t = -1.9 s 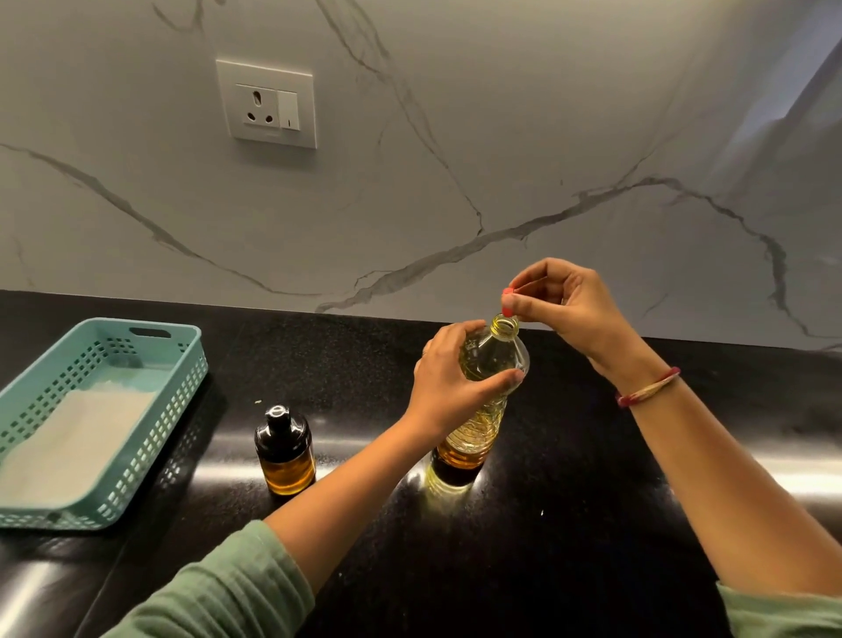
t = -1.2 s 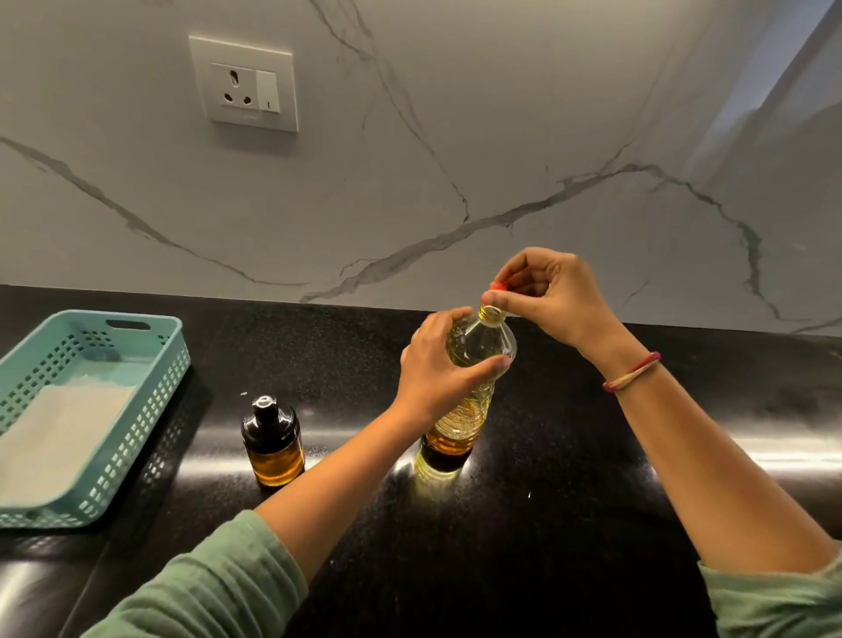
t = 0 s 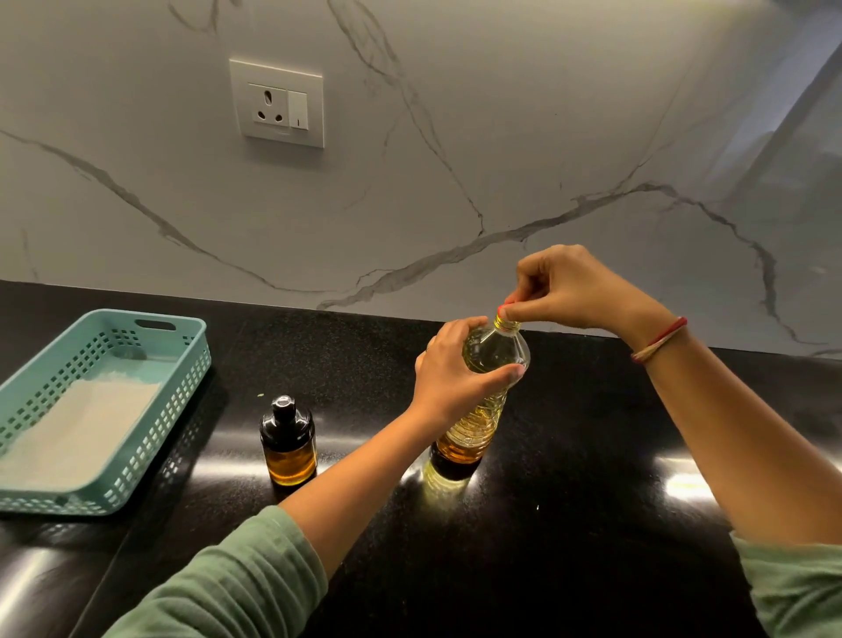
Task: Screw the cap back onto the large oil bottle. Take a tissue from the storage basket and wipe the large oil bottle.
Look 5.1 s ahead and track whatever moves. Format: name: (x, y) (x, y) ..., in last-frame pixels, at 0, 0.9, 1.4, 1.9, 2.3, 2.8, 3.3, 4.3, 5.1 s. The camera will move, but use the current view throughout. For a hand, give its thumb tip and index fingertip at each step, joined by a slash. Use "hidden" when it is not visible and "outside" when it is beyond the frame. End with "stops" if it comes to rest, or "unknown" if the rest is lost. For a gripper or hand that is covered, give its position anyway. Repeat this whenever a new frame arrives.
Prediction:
left hand: (525, 362)/(490, 321) (524, 364)/(489, 323) (523, 364)/(487, 323) (525, 364)/(489, 324) (525, 364)/(489, 324) (524, 363)/(489, 323) (525, 363)/(489, 324) (462, 426)/(431, 370) (184, 360)/(173, 315)
right hand: (500, 311)/(521, 307) (484, 312)/(507, 308) (494, 318)/(496, 311) (504, 325)/(491, 311) (513, 332)/(488, 301) (515, 329)/(488, 285) (510, 328)/(493, 299) (463, 435)/(455, 389) (206, 352)/(197, 331)

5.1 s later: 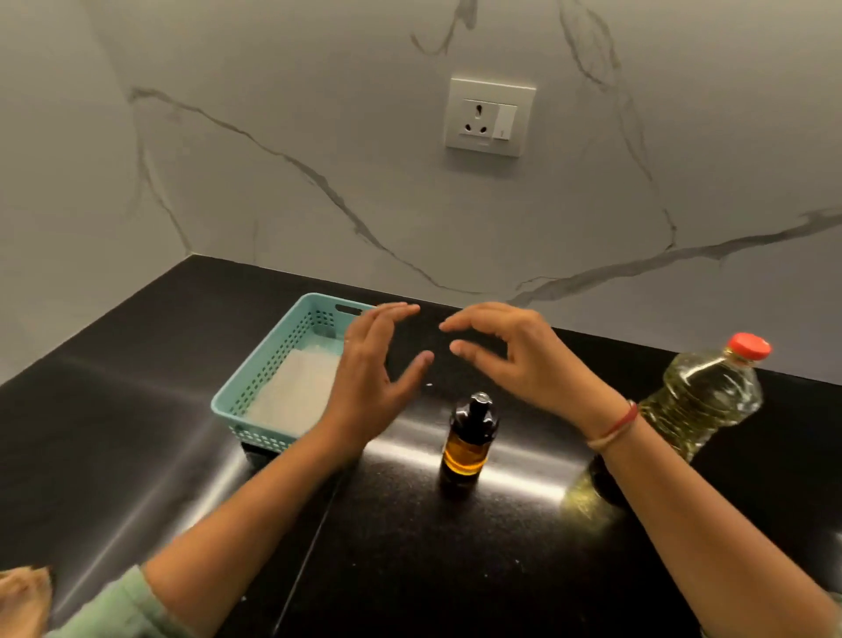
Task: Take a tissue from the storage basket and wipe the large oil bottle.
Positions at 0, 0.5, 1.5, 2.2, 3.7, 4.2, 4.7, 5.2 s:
red bottle cap: (749, 346) (749, 346) (749, 346) (749, 346) (749, 346) (749, 346) (749, 346) (711, 354)
large clear plastic oil bottle: (678, 414) (678, 414) (678, 414) (678, 414) (678, 414) (678, 414) (670, 426) (643, 431)
white paper tissue: (297, 391) (297, 391) (320, 401) (302, 388) (506, 384) (662, 502) outside (802, 388)
left hand: (427, 351)/(415, 310) (336, 350)/(335, 321) (352, 367)/(354, 364) (318, 346)/(328, 328) (475, 315)/(505, 299) (660, 418)/(677, 359) (746, 445)/(692, 318) (696, 439)/(685, 359)
right hand: (453, 347)/(442, 327) (352, 340)/(349, 337) (358, 338)/(354, 335) (327, 359)/(321, 326) (559, 362)/(556, 355) (709, 498)/(709, 487) outside (821, 357)/(835, 355)

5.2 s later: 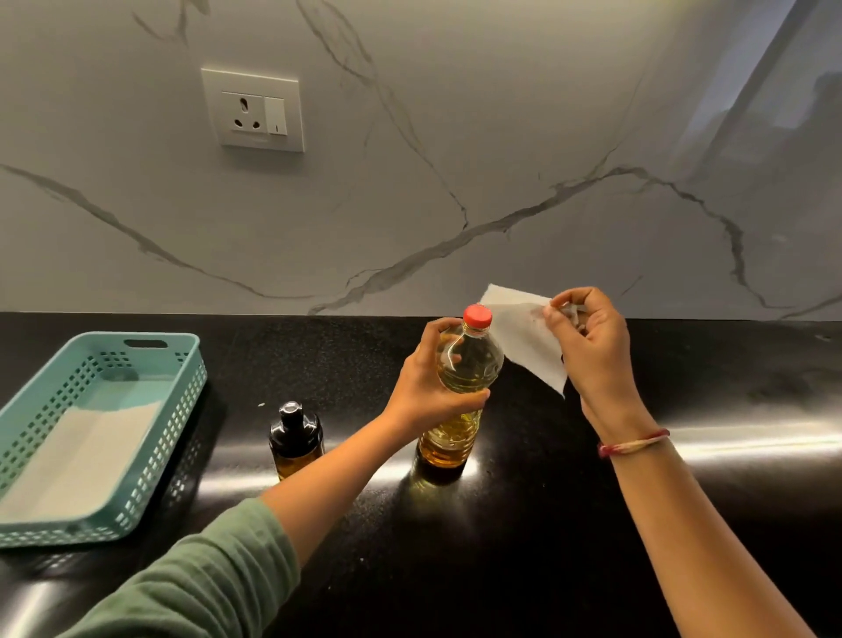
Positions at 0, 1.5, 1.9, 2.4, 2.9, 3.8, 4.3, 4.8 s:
white paper tissue: (526, 332) (493, 330) (440, 311) (453, 307) (500, 342) (481, 349) (490, 332) (495, 333)
left hand: (486, 393)/(464, 325) (485, 395)/(461, 327) (483, 397)/(457, 327) (486, 394)/(459, 324) (491, 395)/(461, 324) (486, 396)/(460, 326) (495, 399)/(450, 306) (491, 383)/(468, 314)
right hand: (547, 302)/(556, 298) (510, 331)/(487, 328) (525, 314)/(457, 311) (505, 330)/(457, 319) (493, 350)/(502, 347) (504, 346)/(469, 317) (510, 304)/(466, 309) (512, 294)/(467, 303)

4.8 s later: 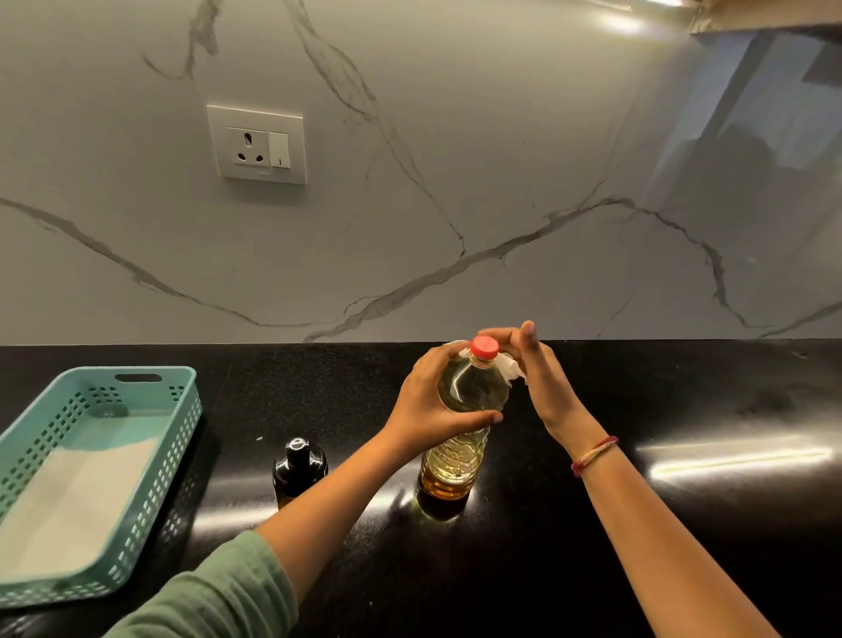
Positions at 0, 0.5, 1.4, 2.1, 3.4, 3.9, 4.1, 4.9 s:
white paper tissue: (507, 364) (455, 354) (461, 352) (462, 362) (473, 376) (476, 385) (491, 395) (505, 362)
left hand: (502, 414)/(475, 344) (500, 421)/(459, 368) (456, 351)/(468, 324) (462, 376)/(468, 346) (486, 381)/(466, 386) (484, 394)/(466, 381) (506, 418)/(491, 390) (500, 433)/(468, 393)
right hand: (526, 328)/(475, 334) (487, 358)/(476, 340) (483, 357)/(475, 340) (485, 356)/(477, 342) (489, 357)/(481, 342) (483, 394)/(483, 348) (491, 411)/(488, 391) (499, 403)/(496, 367)

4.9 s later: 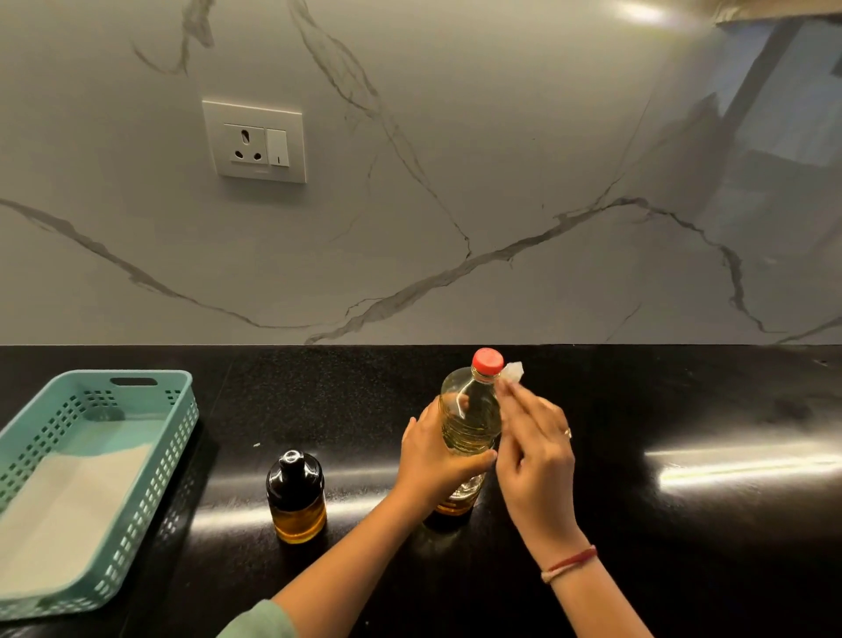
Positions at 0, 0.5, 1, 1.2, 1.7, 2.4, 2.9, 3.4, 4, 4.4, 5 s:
white paper tissue: (510, 375) (506, 366) (450, 374) (482, 398) (513, 401) (511, 419) (456, 381) (458, 381) (440, 398) (455, 371) (447, 399)
left hand: (505, 448)/(471, 403) (495, 455)/(469, 404) (503, 456)/(472, 398) (500, 455)/(472, 403) (494, 455)/(468, 403) (495, 454)/(469, 402) (501, 459)/(465, 391) (498, 461)/(463, 373) (444, 412)/(447, 399) (452, 354)/(481, 372) (470, 427)/(441, 374)
right hand: (503, 418)/(501, 380) (519, 391)/(521, 358) (497, 337)/(463, 342) (509, 391)/(490, 380) (520, 400)/(521, 376) (552, 428)/(498, 395) (525, 336)/(448, 373) (527, 337)/(478, 348) (486, 377)/(478, 349) (480, 375)/(473, 350) (479, 377)/(474, 351)

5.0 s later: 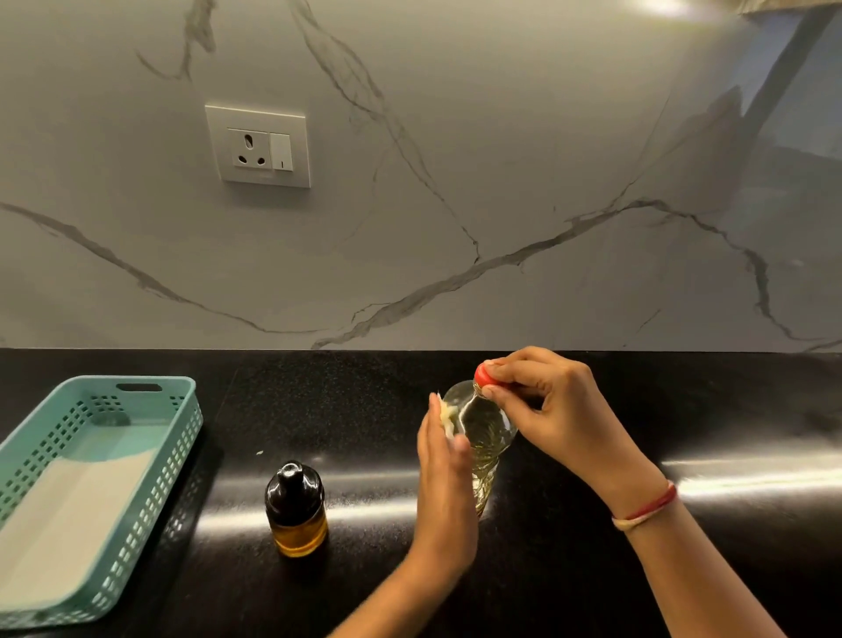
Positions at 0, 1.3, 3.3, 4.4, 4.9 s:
white paper tissue: (449, 416) (431, 441) (470, 460) hidden hidden
left hand: (471, 449)/(444, 387) (421, 437)/(423, 421) (489, 468)/(467, 420) (494, 478)/(470, 425) (493, 474)/(467, 422)
right hand: (483, 393)/(479, 365) (482, 396)/(484, 372) (463, 477)/(469, 473) unknown

